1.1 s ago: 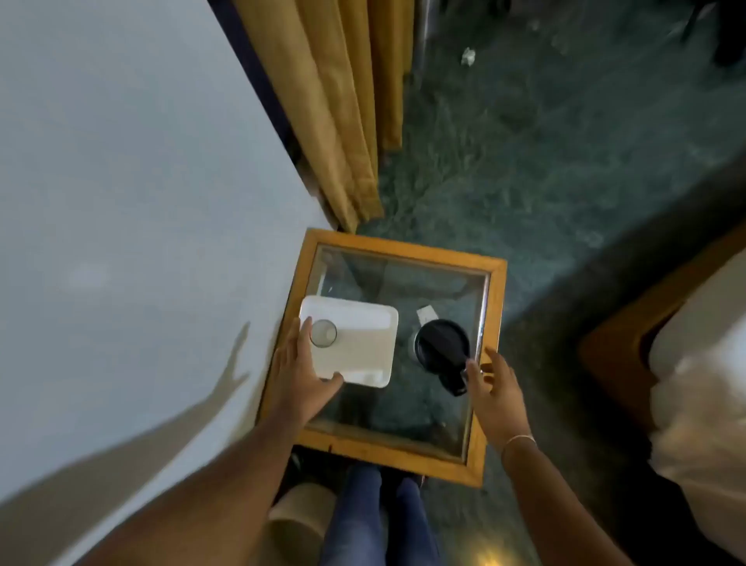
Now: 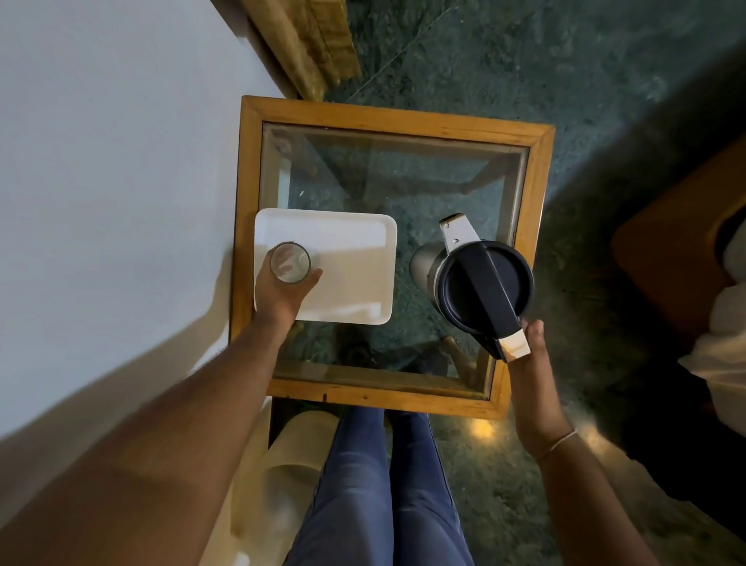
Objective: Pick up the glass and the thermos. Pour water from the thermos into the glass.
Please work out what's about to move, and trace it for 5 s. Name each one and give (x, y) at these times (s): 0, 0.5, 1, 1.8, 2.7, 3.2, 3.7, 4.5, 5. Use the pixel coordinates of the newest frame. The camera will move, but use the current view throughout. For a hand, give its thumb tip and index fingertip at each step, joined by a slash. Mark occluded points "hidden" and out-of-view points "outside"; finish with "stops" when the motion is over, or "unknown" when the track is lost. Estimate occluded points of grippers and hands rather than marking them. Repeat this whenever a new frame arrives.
clear drinking glass: (290, 264) (285, 278) hidden hidden hidden hidden hidden hidden hidden
left hand: (320, 266)/(292, 245) (322, 292)/(288, 253) unknown
right hand: (533, 316)/(485, 312) (528, 286)/(503, 338) unknown

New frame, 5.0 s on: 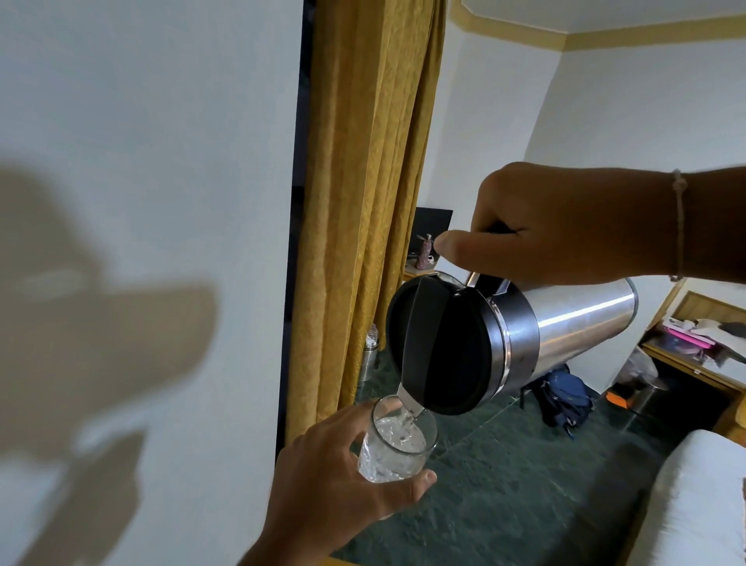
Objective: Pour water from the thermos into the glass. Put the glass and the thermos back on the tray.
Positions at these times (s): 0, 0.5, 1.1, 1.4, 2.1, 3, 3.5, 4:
clear drinking glass: hidden hidden (399, 415) (391, 425) (336, 529) outside outside outside
steel thermos with black lid: (507, 333) (516, 322) (503, 340) (500, 369) (425, 555) outside outside outside
right hand: (427, 239)/(496, 256) (436, 227)/(525, 249) (474, 229)/(551, 276) (546, 253)/(566, 327) (463, 549)/outside outside outside outside

